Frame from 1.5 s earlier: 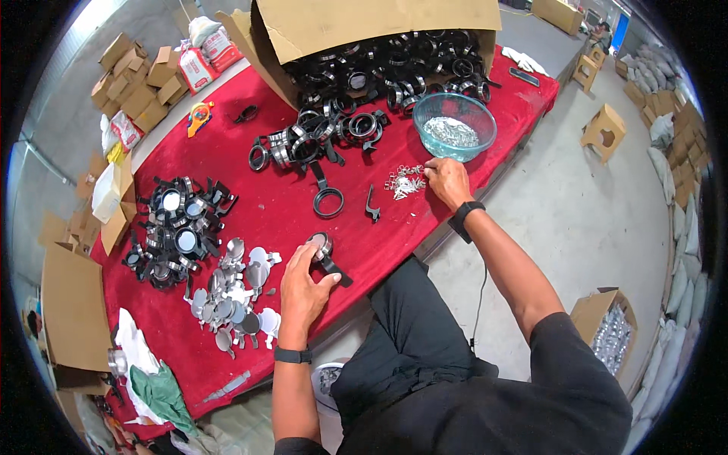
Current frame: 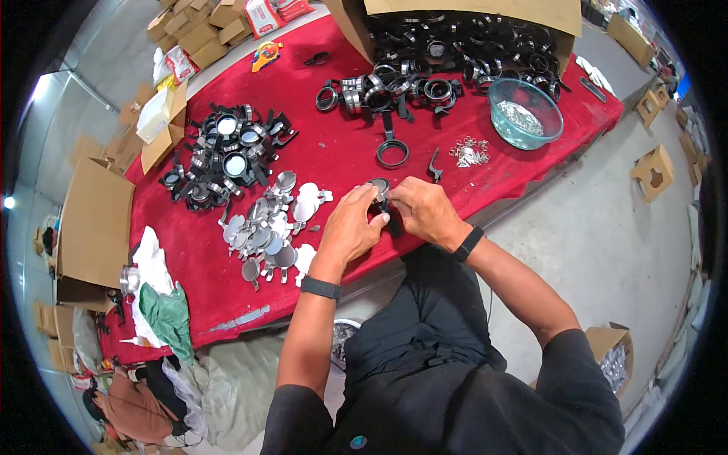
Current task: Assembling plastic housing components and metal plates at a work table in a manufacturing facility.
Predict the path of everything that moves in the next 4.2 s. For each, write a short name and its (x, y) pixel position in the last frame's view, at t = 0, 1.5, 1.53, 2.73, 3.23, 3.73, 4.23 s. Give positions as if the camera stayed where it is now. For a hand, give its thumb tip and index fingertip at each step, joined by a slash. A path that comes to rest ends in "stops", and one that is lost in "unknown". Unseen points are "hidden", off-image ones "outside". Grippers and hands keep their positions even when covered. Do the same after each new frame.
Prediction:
left hand: (384, 217)/(373, 188) (376, 205)/(375, 191) (376, 205)/(375, 191) (373, 205)/(375, 192) stops
right hand: (398, 203)/(392, 196) (464, 167)/(461, 164) (464, 167)/(461, 165) (391, 194)/(388, 198) (385, 193)/(384, 199) (385, 194)/(385, 198) (377, 198)/(379, 202)

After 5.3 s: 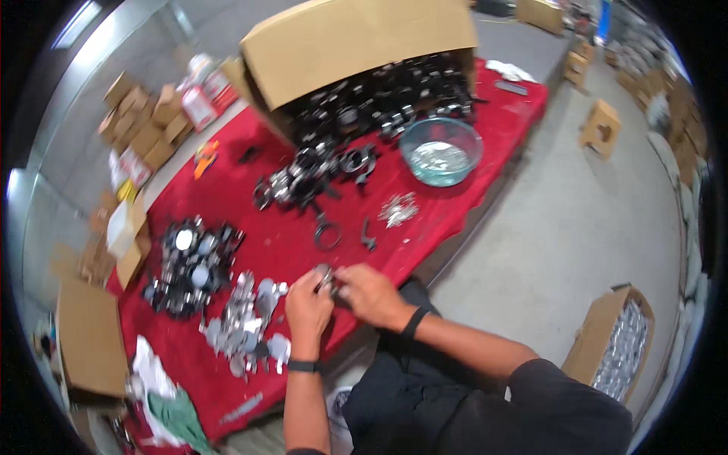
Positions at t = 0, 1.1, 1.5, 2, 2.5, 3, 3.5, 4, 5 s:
black ring housing with handle: (326, 231) (326, 231) (326, 231) (326, 231) (326, 231) (326, 231) (326, 231) (324, 241) (335, 254)
black plastic lever: (366, 235) (338, 264) (340, 264) (335, 270) (365, 236) (354, 253) (350, 256) (358, 229) (361, 230)
left hand: (321, 287)/(318, 276) (348, 290)/(327, 268) (338, 282)/(329, 267) (338, 283)/(328, 268) (345, 306)/(321, 277) (338, 295)/(320, 278) (238, 261)/(211, 258) (326, 260)/(319, 250) (245, 345)/(232, 336)
right hand: (343, 289)/(338, 275) (348, 271)/(345, 261) (339, 278)/(350, 265) (336, 280)/(343, 270) (365, 244)/(369, 236) (360, 257)/(356, 246) (359, 259)/(354, 248) (370, 246)/(368, 222) (357, 266)/(358, 256)

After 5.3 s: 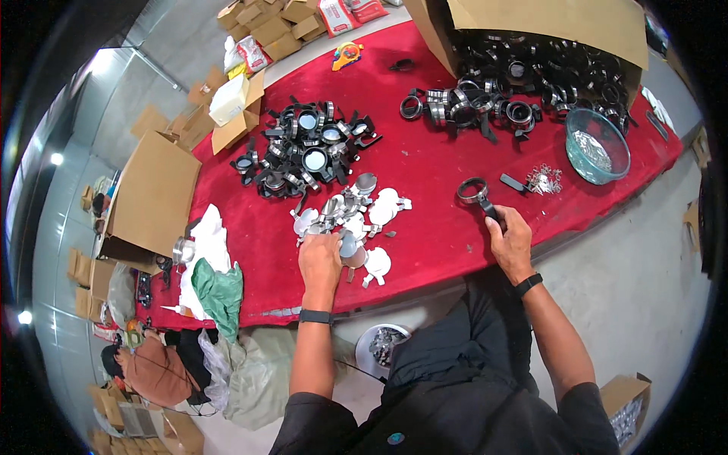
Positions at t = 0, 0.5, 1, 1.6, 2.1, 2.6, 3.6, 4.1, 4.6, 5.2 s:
black ring housing with handle: (477, 195) (474, 196) (475, 195) (475, 195) (471, 195) (470, 212) (472, 214) (472, 218) stops
round metal plate with tab: hidden (314, 236) (437, 202) (514, 201) (471, 188) (471, 206) (472, 209) (467, 210) stops
left hand: (340, 246)/(336, 237) (324, 238)/(323, 235) (423, 208)/(426, 208) (458, 201)/(443, 185) (473, 199)/(460, 181) (470, 221)/(454, 203) (470, 224)/(462, 203) (462, 221)/(456, 204) (466, 245)/(459, 212) (466, 246)/(457, 211)
right hand: (491, 219)/(495, 209) (488, 222)/(494, 211) (461, 234)/(470, 210) (523, 210)/(523, 202) (484, 191)/(486, 185) (483, 218)/(482, 210) (484, 219)/(485, 213) (475, 201)/(478, 208) (465, 206)/(472, 204) (564, 193)/(563, 189)

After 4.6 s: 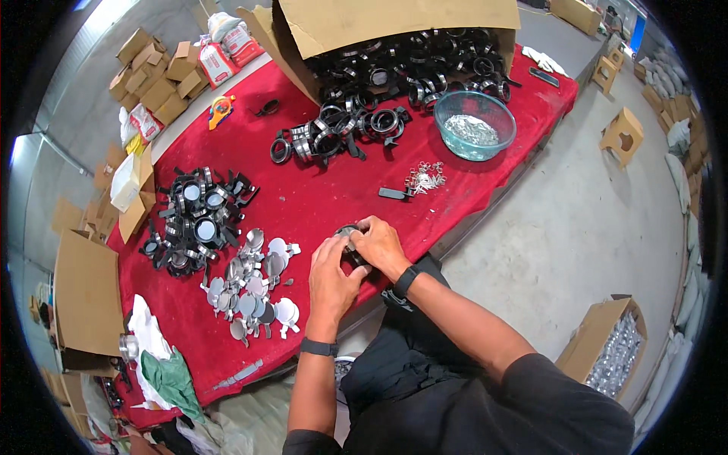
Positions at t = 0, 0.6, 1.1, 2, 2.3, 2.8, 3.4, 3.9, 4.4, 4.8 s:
left hand: (365, 268)/(347, 240) (365, 269)/(345, 239) (364, 270)/(343, 241) (366, 268)/(344, 239) (369, 266)/(347, 236) (368, 263)/(347, 235) (354, 250)/(351, 235) stops
right hand: (353, 231)/(362, 225) (453, 180)/(452, 176) (443, 187)/(441, 181) (441, 189)/(440, 186) (410, 213)/(407, 212) (369, 242)/(364, 233) (366, 245)/(358, 239) (364, 245)/(358, 238) (372, 247)/(368, 238) (385, 250)/(381, 242)

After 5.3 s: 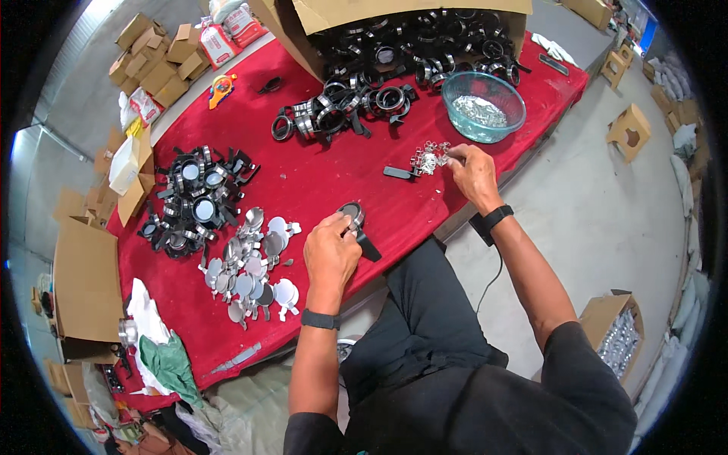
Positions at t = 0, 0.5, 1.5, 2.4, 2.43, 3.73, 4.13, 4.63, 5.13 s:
right hand: (453, 158)/(452, 150) (448, 164)/(449, 161) (372, 217)/(362, 213) (362, 224)/(357, 219) (362, 224)/(357, 219) (358, 223)/(355, 217) (358, 222)/(355, 215) (359, 227)/(359, 222) (361, 228)/(361, 226)

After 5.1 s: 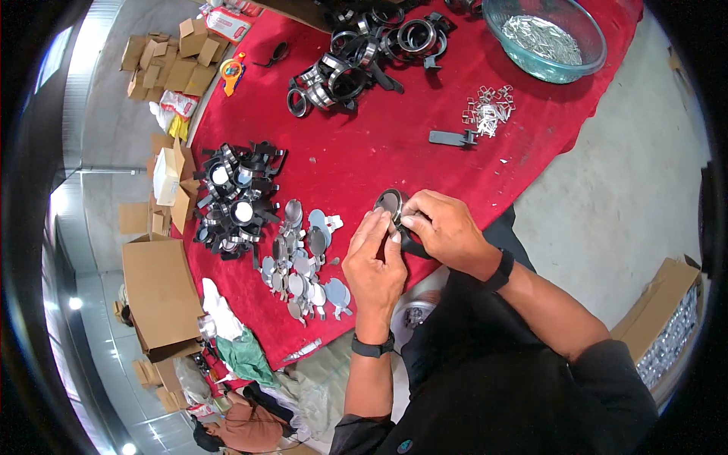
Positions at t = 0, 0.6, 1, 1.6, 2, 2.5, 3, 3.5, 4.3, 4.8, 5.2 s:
black ring housing with handle: (392, 210) (393, 210) (392, 209) (396, 210) (399, 210) (412, 200) (420, 199) (412, 194) (402, 205) (366, 224) hidden
round metal plate with tab: (389, 201) (389, 201) (388, 200) (391, 201) (392, 199) (402, 191) hidden hidden (397, 193) (367, 203) hidden
black plastic lever: (449, 139) (449, 139) (449, 139) (449, 139) (438, 139) (441, 124) (425, 189) (421, 191) (445, 149) stops
left hand: (391, 234)/(385, 214) (392, 234)/(387, 215) (392, 232)/(387, 213) (393, 232)/(388, 213) (409, 232)/(389, 206) (437, 220)/(401, 187) (430, 210)/(409, 183) (422, 215)/(408, 184) (426, 231)/(388, 190) (375, 266)/(351, 195) (238, 178)/(235, 175)
right hand: (408, 220)/(409, 215) (408, 218)/(412, 214) (406, 222)/(408, 218) (419, 237)/(406, 226) (452, 149)/(445, 138) (448, 139)/(447, 128) (434, 197)/(431, 186) (417, 197)/(433, 192) (445, 160)/(447, 148) (447, 161)/(450, 151) (445, 164)/(446, 155)

